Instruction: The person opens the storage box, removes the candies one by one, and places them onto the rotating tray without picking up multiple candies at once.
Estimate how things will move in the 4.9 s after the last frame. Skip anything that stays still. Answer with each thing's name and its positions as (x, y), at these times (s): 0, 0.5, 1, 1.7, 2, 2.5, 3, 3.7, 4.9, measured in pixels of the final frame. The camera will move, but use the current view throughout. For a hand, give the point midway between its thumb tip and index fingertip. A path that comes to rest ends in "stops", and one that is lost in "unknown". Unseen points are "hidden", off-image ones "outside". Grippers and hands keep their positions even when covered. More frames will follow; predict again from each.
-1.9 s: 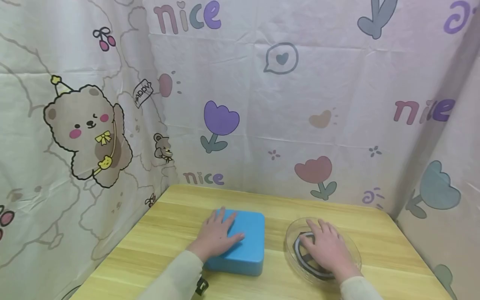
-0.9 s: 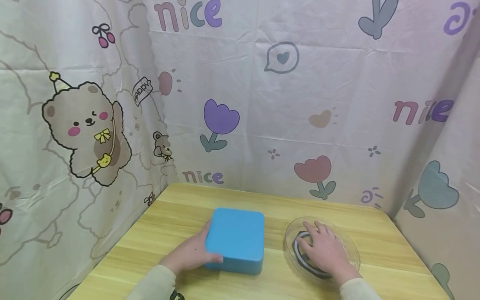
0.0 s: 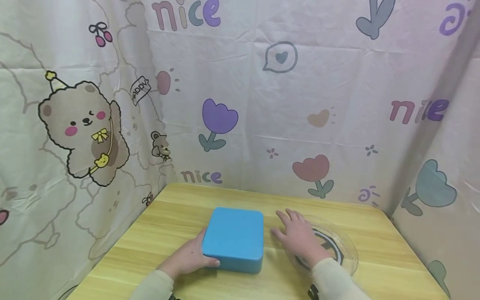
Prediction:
left hand: (208, 245) (210, 245) (211, 245) (211, 245) (213, 246) (215, 246) (214, 245) (213, 246) (216, 238)
right hand: (270, 222) (240, 216) (220, 214) (220, 215) (222, 214) (222, 212) (224, 211) (254, 217) (265, 226)

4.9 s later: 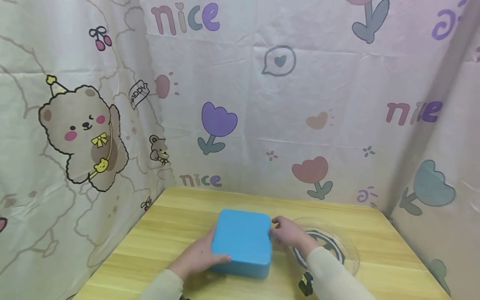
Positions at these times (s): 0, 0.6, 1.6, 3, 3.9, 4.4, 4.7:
blue box lid: (243, 236) (244, 236) (241, 229) (190, 224) (185, 233) (186, 238) (185, 238)
left hand: (218, 241) (223, 238) (219, 231) (169, 221) (169, 231) (171, 237) (173, 238)
right hand: (267, 229) (264, 241) (261, 232) (195, 229) (179, 238) (182, 245) (182, 246)

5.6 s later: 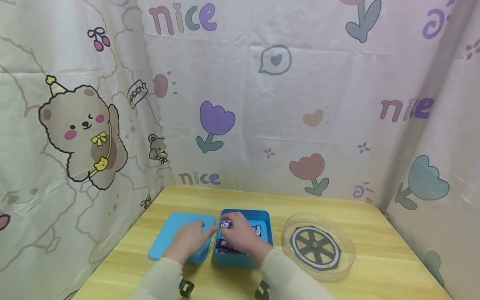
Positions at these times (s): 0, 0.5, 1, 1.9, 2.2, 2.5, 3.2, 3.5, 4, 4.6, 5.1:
purple wrapped candy: hidden hidden hidden (248, 238) (253, 233) (263, 228) (294, 226) (293, 230) hidden hidden (295, 233)
left hand: (203, 228) (215, 228) stops
right hand: (214, 226) (236, 229) (240, 239) (242, 248) (246, 240) (258, 231) (291, 231) (292, 234) (285, 228) (253, 229) (243, 240)

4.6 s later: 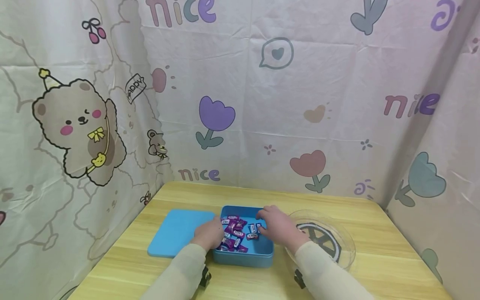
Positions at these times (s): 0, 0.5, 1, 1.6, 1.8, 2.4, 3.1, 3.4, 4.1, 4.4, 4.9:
dark candy with white label: (253, 236) (253, 236) (250, 234) (251, 231) (256, 223) (287, 216) (302, 225) (303, 226) (305, 228) stops
right hand: (252, 226) (243, 237) (245, 243) (245, 236) (249, 228) (282, 219) (300, 227) (300, 226) (266, 216) (251, 223) (246, 229)

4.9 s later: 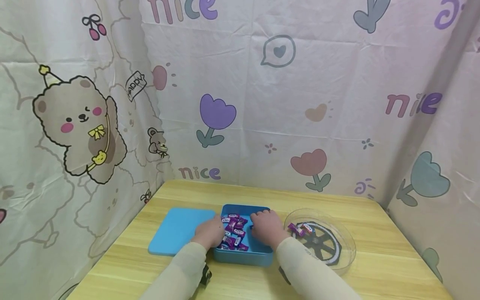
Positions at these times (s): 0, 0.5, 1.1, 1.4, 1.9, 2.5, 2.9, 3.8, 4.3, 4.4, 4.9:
blue and white wrapped candy: hidden hidden (252, 224) (260, 214) (288, 204) (298, 218) stops
right hand: (246, 228) (244, 231) (246, 229) (255, 219) (286, 208) (297, 221) (297, 221) (261, 215) (250, 222) (250, 223) (251, 227)

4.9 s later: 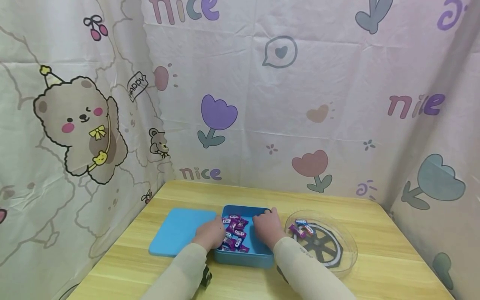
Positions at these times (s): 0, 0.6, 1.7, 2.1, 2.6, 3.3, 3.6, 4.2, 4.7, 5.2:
blue and white wrapped candy: hidden (257, 224) (297, 209) (307, 217) (311, 223) hidden hidden (313, 225) stops
right hand: (251, 228) (251, 226) (294, 214) (305, 221) (308, 224) (301, 222) (280, 220) (254, 237) (249, 251) (241, 251)

